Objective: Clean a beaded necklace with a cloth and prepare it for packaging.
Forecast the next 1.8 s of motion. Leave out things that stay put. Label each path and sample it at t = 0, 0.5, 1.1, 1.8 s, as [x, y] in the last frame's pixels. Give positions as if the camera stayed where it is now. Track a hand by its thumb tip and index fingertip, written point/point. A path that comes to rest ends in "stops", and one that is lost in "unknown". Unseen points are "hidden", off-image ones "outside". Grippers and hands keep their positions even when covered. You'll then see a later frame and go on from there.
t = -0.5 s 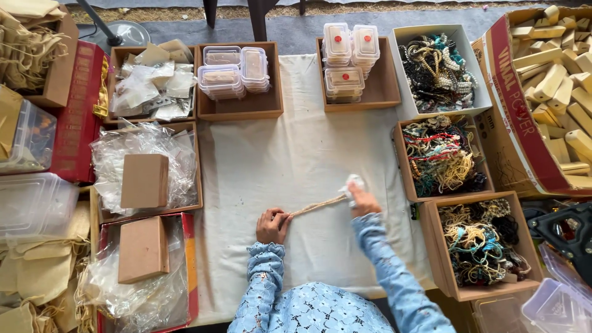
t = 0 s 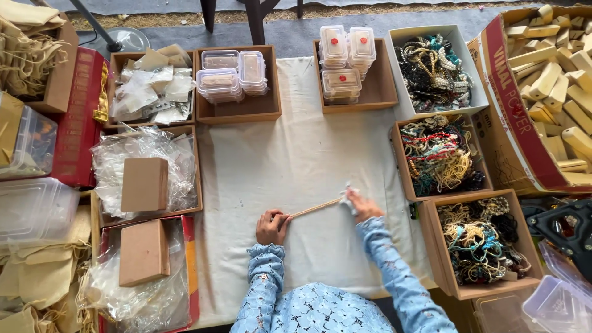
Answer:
small white cloth: [349, 197] [316, 208] [344, 202] [343, 202]
right hand: [356, 205]/[344, 190] [325, 220]/[312, 206] [349, 218]/[340, 198] [347, 216]/[338, 197]

